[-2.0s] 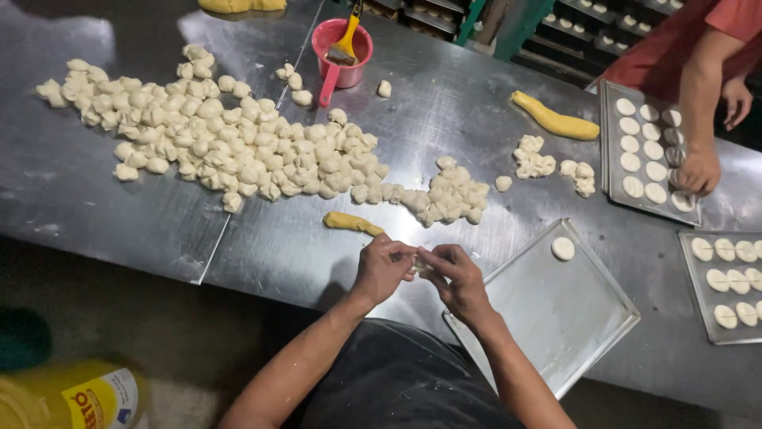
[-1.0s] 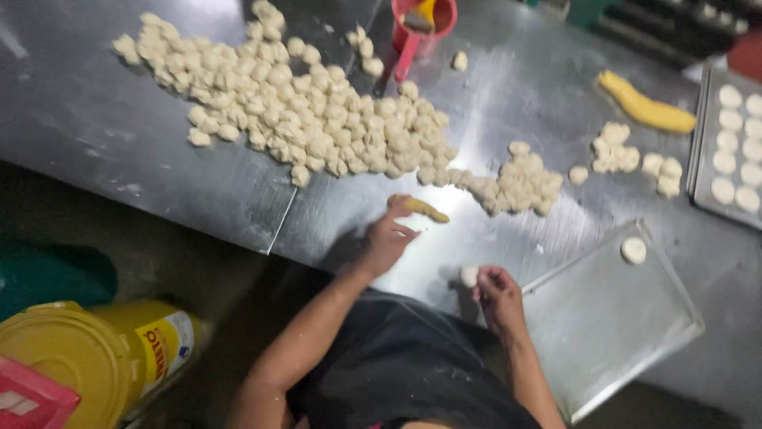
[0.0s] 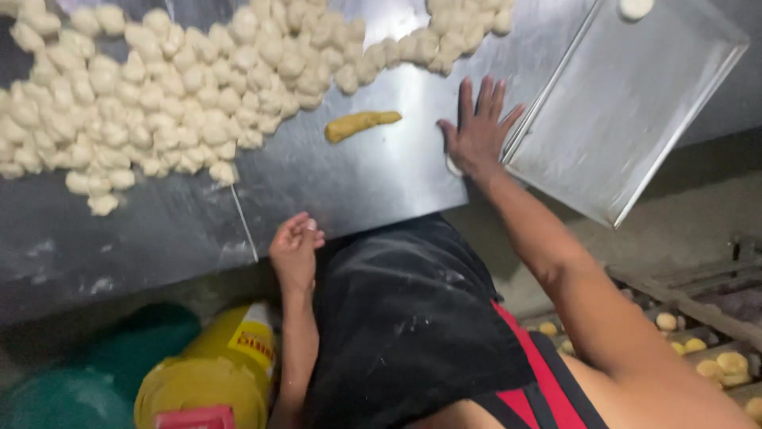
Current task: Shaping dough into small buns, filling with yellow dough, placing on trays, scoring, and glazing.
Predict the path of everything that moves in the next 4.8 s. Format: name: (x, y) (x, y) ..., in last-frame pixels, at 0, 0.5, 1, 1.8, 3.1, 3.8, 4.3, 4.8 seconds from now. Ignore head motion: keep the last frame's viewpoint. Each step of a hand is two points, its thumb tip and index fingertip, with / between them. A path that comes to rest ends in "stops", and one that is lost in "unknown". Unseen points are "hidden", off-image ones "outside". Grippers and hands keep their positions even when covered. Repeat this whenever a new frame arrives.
small white dough bun: (456, 163) (558, 135) (671, 26) (662, 33) stops
small white dough bun: hidden hidden (350, 96) (352, 250) (474, 135) (464, 157) (446, 166) (436, 173)
left hand: (311, 224)/(307, 215) (363, 86)/(355, 78) (347, 106)/(334, 103) (357, 251)/(336, 244) (461, 135)/(463, 120) (451, 148)/(453, 129) (366, 192)/(356, 168) (284, 233)/(273, 220)
right hand: (442, 120)/(471, 79) (567, 137)/(569, 124) (649, 40)/(677, 15) (397, 127)/(396, 117) (471, 136)/(472, 120) (470, 158)/(456, 148) (445, 160)/(446, 154) (417, 120)/(421, 85)

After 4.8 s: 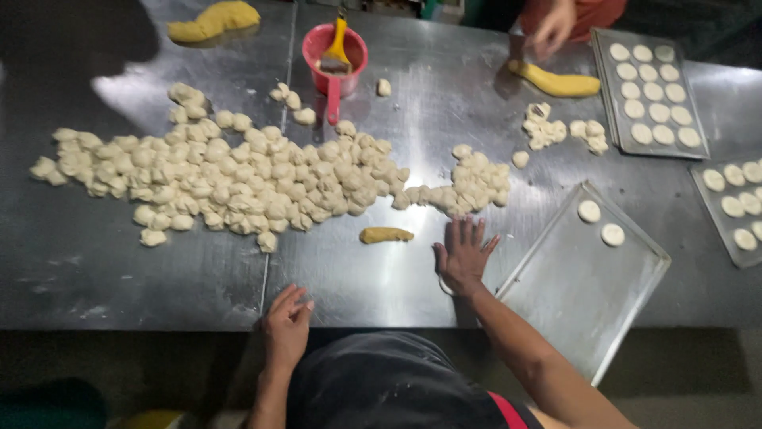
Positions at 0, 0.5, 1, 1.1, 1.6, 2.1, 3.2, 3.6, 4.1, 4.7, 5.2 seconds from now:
short yellow dough strip: (386, 235) (386, 235) (386, 235) (386, 235) (380, 237) (412, 266) (383, 256) stops
small white dough bun: (448, 284) (473, 291) (637, 257) stops
small white dough bun: hidden hidden hidden hidden hidden hidden hidden hidden (319, 175) (389, 253) (378, 274)
bit of yellow dough filling: hidden hidden hidden hidden hidden hidden hidden hidden (466, 279) (458, 256) (406, 264)
left hand: (310, 301)/(303, 287) (362, 281)/(357, 268) (409, 284)/(406, 276) (415, 280)/(410, 270) (396, 327)/(389, 319) (316, 318)/(312, 312) (374, 287)/(369, 281) (380, 287)/(374, 282) (324, 181)/(321, 176) (397, 257)/(394, 246) (381, 276)/(375, 270)
right hand: (438, 242)/(446, 219) (475, 299)/(473, 285) (637, 256)/(650, 252) (625, 245)/(629, 249) (402, 218)/(404, 197) (366, 308)/(364, 266) (409, 249)/(402, 237) (431, 248)/(418, 241) (457, 275)/(458, 269) (452, 262)/(452, 245) (417, 270)/(404, 254)

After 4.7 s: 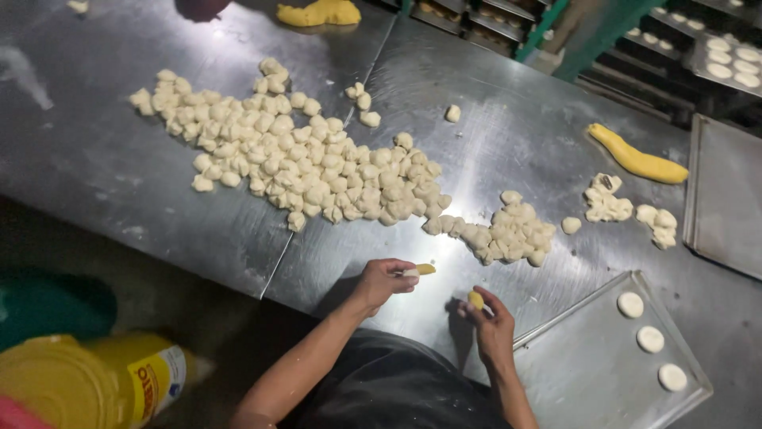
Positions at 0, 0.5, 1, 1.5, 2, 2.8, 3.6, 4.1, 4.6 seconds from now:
small white dough bun: (408, 273) (388, 286) (439, 285) (380, 243) (388, 256) (440, 298) (471, 332) (456, 323) hidden
small white dough bun: hidden hidden hidden hidden hidden hidden hidden (448, 239) (319, 275)
bit of yellow dough filling: (476, 300) (422, 290) (447, 279) (384, 240) (388, 254) (444, 300) hidden hidden hidden
left hand: (415, 280)/(415, 268) (393, 293)/(389, 285) (436, 292)/(437, 274) (378, 244)/(375, 224) (376, 258)/(380, 243) (436, 298)/(441, 287) (481, 323)/(493, 308) (446, 245)/(448, 239) (323, 284)/(317, 258)
right hand: (468, 304)/(474, 287) (430, 300)/(423, 279) (453, 289)/(448, 276) (443, 280)/(443, 271) (407, 264)/(406, 246) (456, 305)/(454, 287) (485, 335)/(485, 325) (471, 323)/(470, 316) (458, 284)/(493, 272)

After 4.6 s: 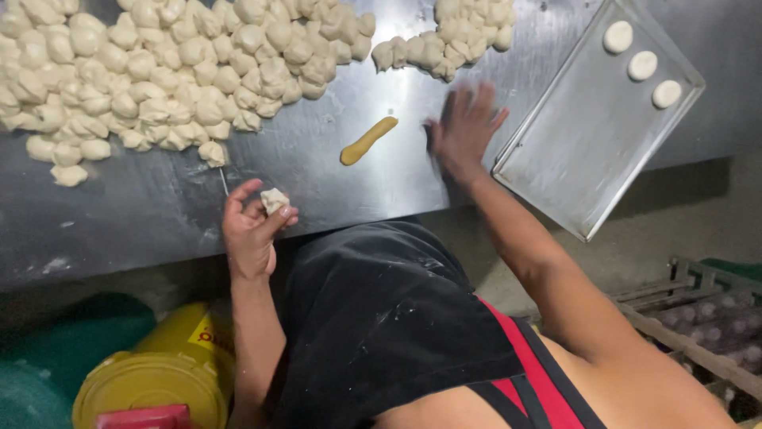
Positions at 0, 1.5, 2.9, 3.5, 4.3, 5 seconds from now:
small white dough bun: (275, 201) (345, 195) (369, 154) (382, 172) (441, 163) (439, 166)
left hand: (286, 208)/(261, 185) (363, 197)/(346, 183) (357, 178)/(357, 152) (371, 167)/(373, 156) (434, 169)/(431, 136) (308, 200)/(301, 186)
right hand: (430, 120)/(464, 85) (428, 130)/(426, 117) (372, 161)/(368, 131) (383, 206)/(355, 179) (452, 169)/(436, 150) (420, 125)/(438, 101)

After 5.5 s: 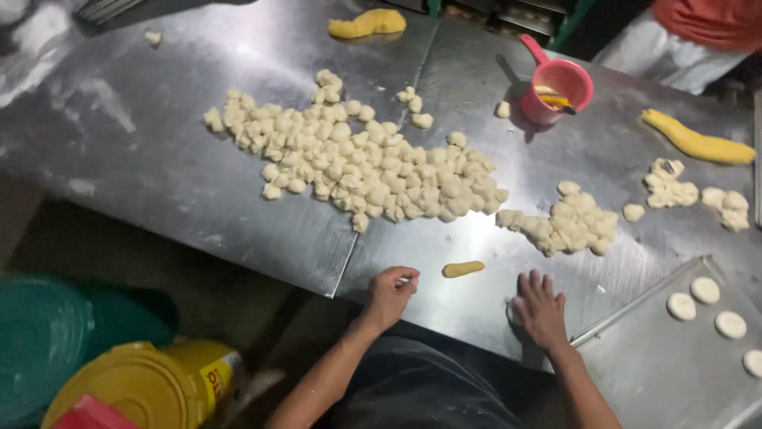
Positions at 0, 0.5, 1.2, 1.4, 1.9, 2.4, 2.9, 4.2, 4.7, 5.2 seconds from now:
small white dough bun: (516, 313) (644, 353) (699, 339) stops
small white dough bun: (633, 212) (633, 212) (633, 212) (633, 212) (476, 278) (409, 302) (397, 292) (521, 296) (516, 318) (517, 310)
small white dough bun: hidden hidden hidden hidden hidden hidden hidden hidden (443, 193) (448, 226)
left hand: (414, 278)/(415, 272) (483, 305)/(484, 300) (583, 305)/(582, 299) (568, 301)/(567, 294) (508, 276)/(509, 279) (425, 300)/(419, 290) (406, 293)/(399, 285) (530, 282)/(535, 274) (449, 211)/(451, 205) (436, 229)/(435, 223)
right hand: (517, 297)/(527, 273) (664, 361)/(661, 351) (696, 303)/(706, 295) (643, 227)/(661, 210) (539, 308)/(537, 297) (493, 272)/(494, 261) (492, 261)/(494, 260) (550, 284)/(546, 277) (540, 314)/(532, 303) (533, 283)/(538, 285)

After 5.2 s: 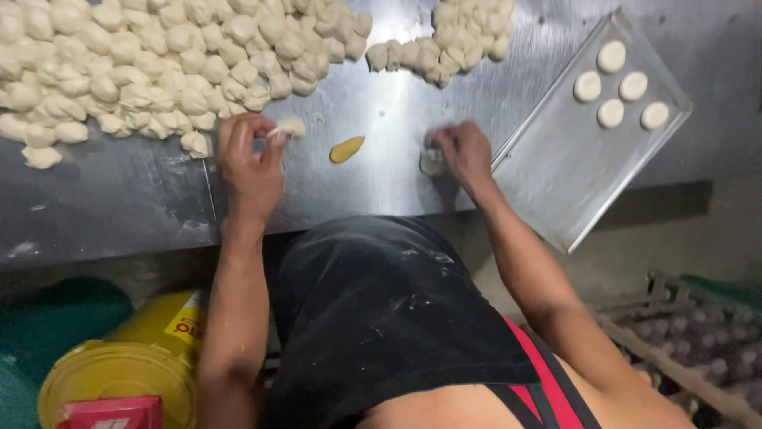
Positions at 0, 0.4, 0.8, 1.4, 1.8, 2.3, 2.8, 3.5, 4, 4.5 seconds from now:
short yellow dough strip: (346, 149) (346, 149) (346, 149) (346, 149) (343, 157) (360, 138) (364, 136) (372, 131) stops
small white dough bun: (432, 161) (428, 169) (525, 175) (627, 145) stops
small white dough bun: (289, 127) (291, 186) (391, 165) (418, 163) (359, 252) (307, 201) (297, 167) (395, 169) (456, 180) (435, 167)
small white dough piece: hidden hidden hidden hidden hidden hidden (376, 62) (376, 62) (376, 62) (341, 70)
left hand: (280, 136)/(271, 130) (289, 178)/(280, 163) (389, 159)/(384, 151) (419, 169)/(406, 155) (361, 257)/(344, 246) (305, 201)/(296, 189) (304, 177)/(298, 146) (399, 176)/(399, 157) (409, 106)/(411, 95) (341, 85)/(331, 80)
right hand: (434, 135)/(441, 134) (419, 131)/(441, 95) (541, 173)/(537, 168) (589, 106)/(601, 92) (377, 166)/(370, 152) (371, 146)/(373, 139) (312, 169)/(303, 144) (412, 168)/(404, 159) (463, 179)/(451, 163) (436, 166)/(437, 158)

